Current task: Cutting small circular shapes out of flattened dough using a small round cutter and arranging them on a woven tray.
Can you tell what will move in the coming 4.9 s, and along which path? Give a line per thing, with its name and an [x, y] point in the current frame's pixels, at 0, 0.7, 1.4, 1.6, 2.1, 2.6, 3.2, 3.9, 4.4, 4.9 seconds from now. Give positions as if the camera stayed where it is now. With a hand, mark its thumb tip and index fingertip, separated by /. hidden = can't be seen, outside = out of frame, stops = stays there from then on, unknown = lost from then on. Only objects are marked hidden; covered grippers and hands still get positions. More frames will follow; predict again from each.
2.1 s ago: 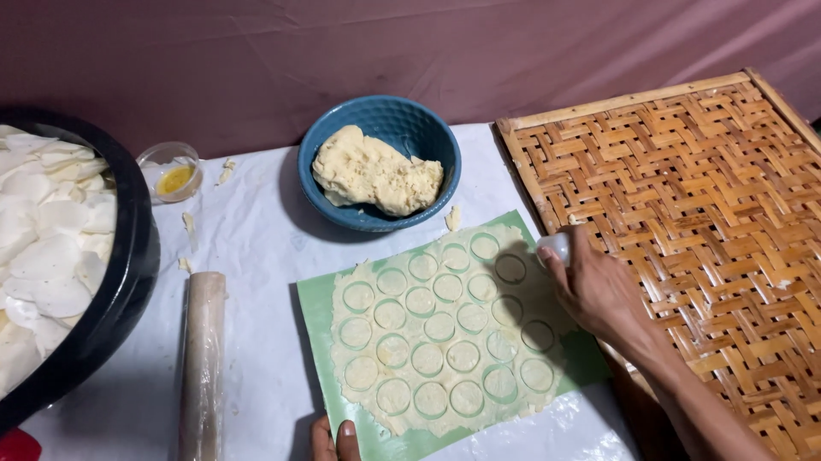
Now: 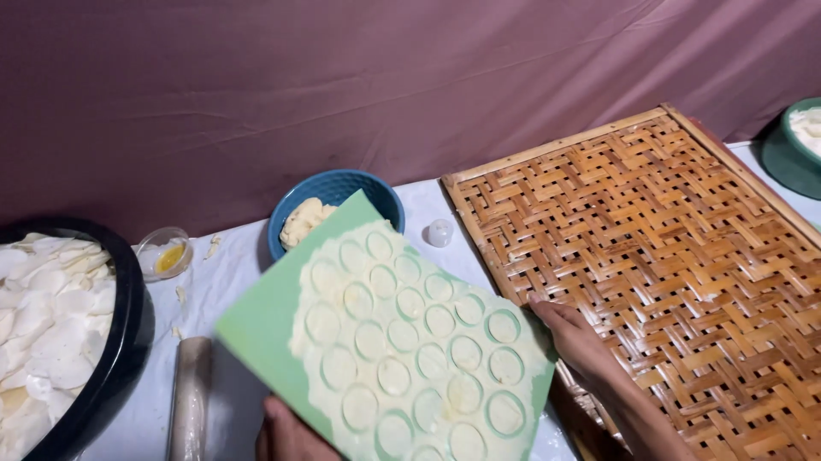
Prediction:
green mat with flattened dough: [398, 352] [382, 242] [384, 249] [383, 248] [379, 247] [379, 249] [386, 255] stops
small dough circle: [503, 327] [462, 259] [464, 268] hidden hidden hidden [456, 195] [457, 184] stops
small dough circle: [439, 287] [431, 209] [436, 211] [436, 209] [432, 207] [432, 210] [435, 216] [436, 218] stops
small dough circle: [407, 269] [415, 187] [422, 189] [421, 188] [416, 187] [417, 188] [421, 195] stops
small dough circle: [409, 303] [406, 208] [412, 210] [411, 210] [407, 208] [407, 210] [410, 216] stops
small dough circle: [403, 336] [391, 233] [399, 240] [400, 239] [396, 239] [396, 242] [395, 247] stops
small dough circle: [439, 320] [421, 236] [430, 242] [430, 242] [427, 241] [427, 243] [427, 250] stops
small dough circle: [470, 309] [446, 240] [455, 245] [454, 244] [452, 242] [452, 244] [453, 253] stops
left hand: [313, 438]/[303, 410] [304, 231]/[320, 224] [304, 234]/[319, 230] [302, 233]/[316, 230] [299, 235]/[314, 228] [299, 234]/[314, 229] [297, 241]/[313, 232] stops
right hand: [533, 304]/[520, 320] [468, 269]/[474, 258] [468, 268]/[482, 271] [472, 268]/[482, 269] [471, 264]/[479, 263] [473, 265]/[480, 262] [460, 185]/[464, 187] [470, 187]/[463, 177] stops

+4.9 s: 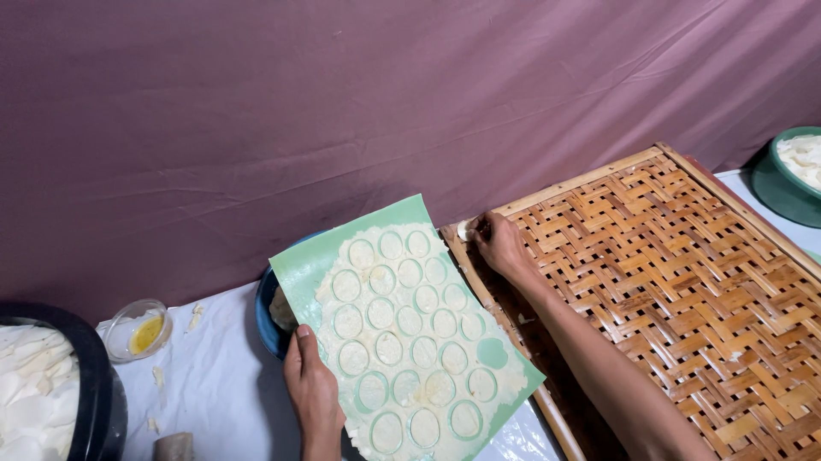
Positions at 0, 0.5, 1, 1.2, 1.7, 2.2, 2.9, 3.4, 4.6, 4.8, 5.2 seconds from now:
small dough circle: [454, 297] [456, 300] [457, 299] [457, 299] [453, 297] [458, 295] [462, 296] [481, 234] stops
right hand: [477, 232]/[477, 225] [476, 228]/[481, 224] [474, 230]/[479, 226] [475, 230]/[477, 229] [472, 278]/[469, 272] [463, 288]/[472, 288] [465, 290]/[465, 286] [482, 227]/[487, 222] [457, 280]/[455, 268] [458, 282]/[456, 265] [459, 288]/[445, 271]

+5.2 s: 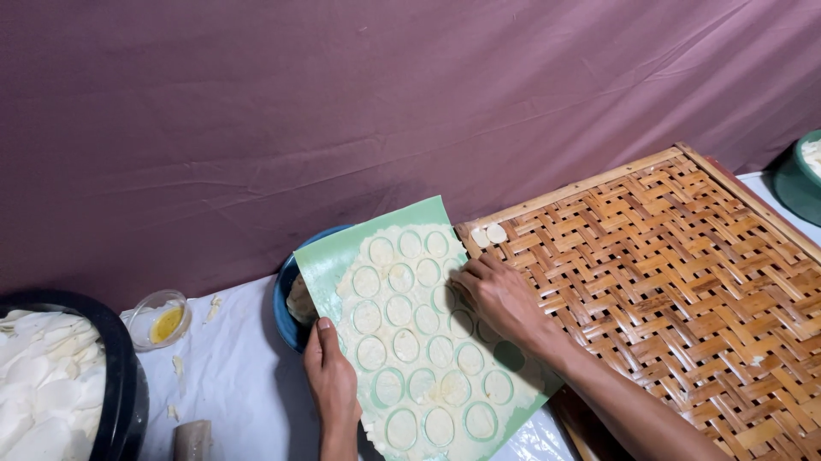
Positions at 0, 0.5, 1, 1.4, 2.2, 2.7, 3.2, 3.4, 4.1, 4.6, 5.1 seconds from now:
small dough circle: [452, 269] [450, 267] [449, 268] [452, 266] [452, 265] [506, 234] [507, 228] stops
right hand: [469, 287]/[456, 270] [467, 288]/[457, 270] [458, 288]/[457, 275] [462, 269]/[462, 265] [458, 269]/[455, 264] [516, 228]/[514, 223] [515, 220]/[517, 216] [515, 216]/[520, 214] [446, 314]/[442, 303] [445, 311]/[447, 302] [444, 314]/[449, 303]

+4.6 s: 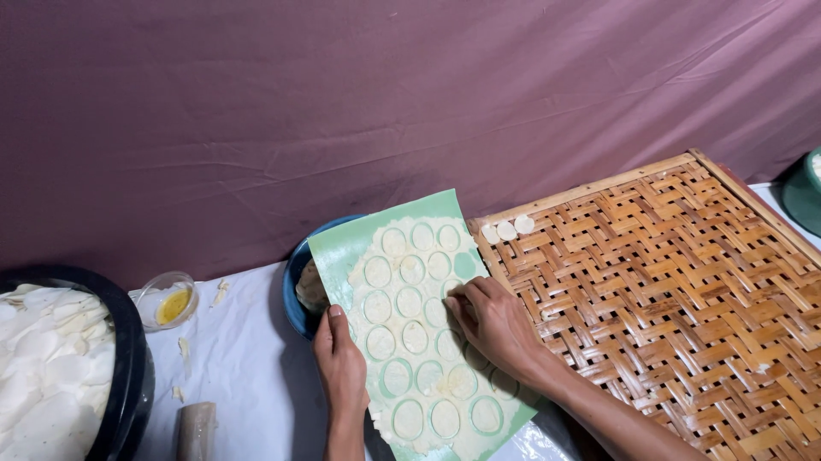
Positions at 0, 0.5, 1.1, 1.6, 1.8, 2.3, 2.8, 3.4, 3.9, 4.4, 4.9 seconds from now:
small dough circle: [453, 288] [451, 289] [477, 271] [523, 245] [534, 228] [539, 216] stops
small dough circle: [436, 311] [434, 312] [434, 312] [435, 311] [436, 313] [436, 310] [436, 312] [437, 313] [435, 309] [477, 279] [504, 250]
right hand: [454, 304]/[457, 295] [453, 307]/[458, 297] [493, 259]/[488, 262] [531, 240]/[531, 232] [545, 224]/[546, 219] [549, 213]/[551, 212] [505, 253]/[502, 242] [447, 312]/[453, 309] [441, 315]/[446, 300] [482, 270]/[480, 269] [505, 240]/[508, 241]

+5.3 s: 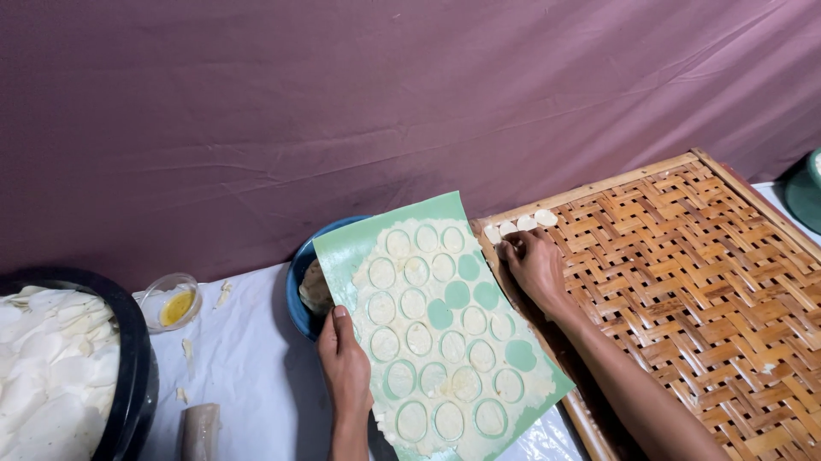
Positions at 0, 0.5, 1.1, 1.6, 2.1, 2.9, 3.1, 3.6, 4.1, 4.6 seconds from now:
small dough circle: [473, 320] [470, 317] [472, 322] [476, 322] [520, 248] [525, 243] stops
right hand: [507, 245]/[511, 240] [478, 306]/[475, 296] [475, 318]/[482, 311] [480, 316]/[481, 311] [524, 242]/[524, 241] [409, 403]/[392, 345] unknown

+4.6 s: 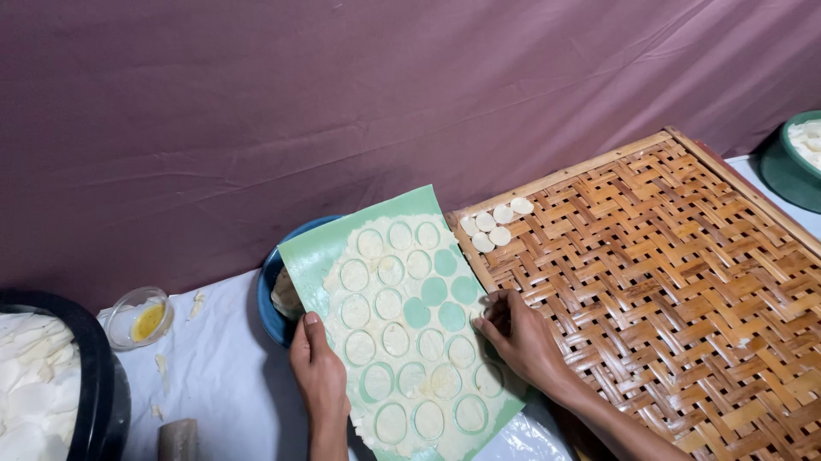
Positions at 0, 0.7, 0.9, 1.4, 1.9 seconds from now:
small dough circle: [480, 320] [481, 322] [479, 320] [491, 301] [514, 227]
right hand: [479, 320]/[492, 306] [479, 321]/[494, 298] [480, 323]/[496, 296] [493, 299]/[491, 295] [517, 226]/[522, 213]

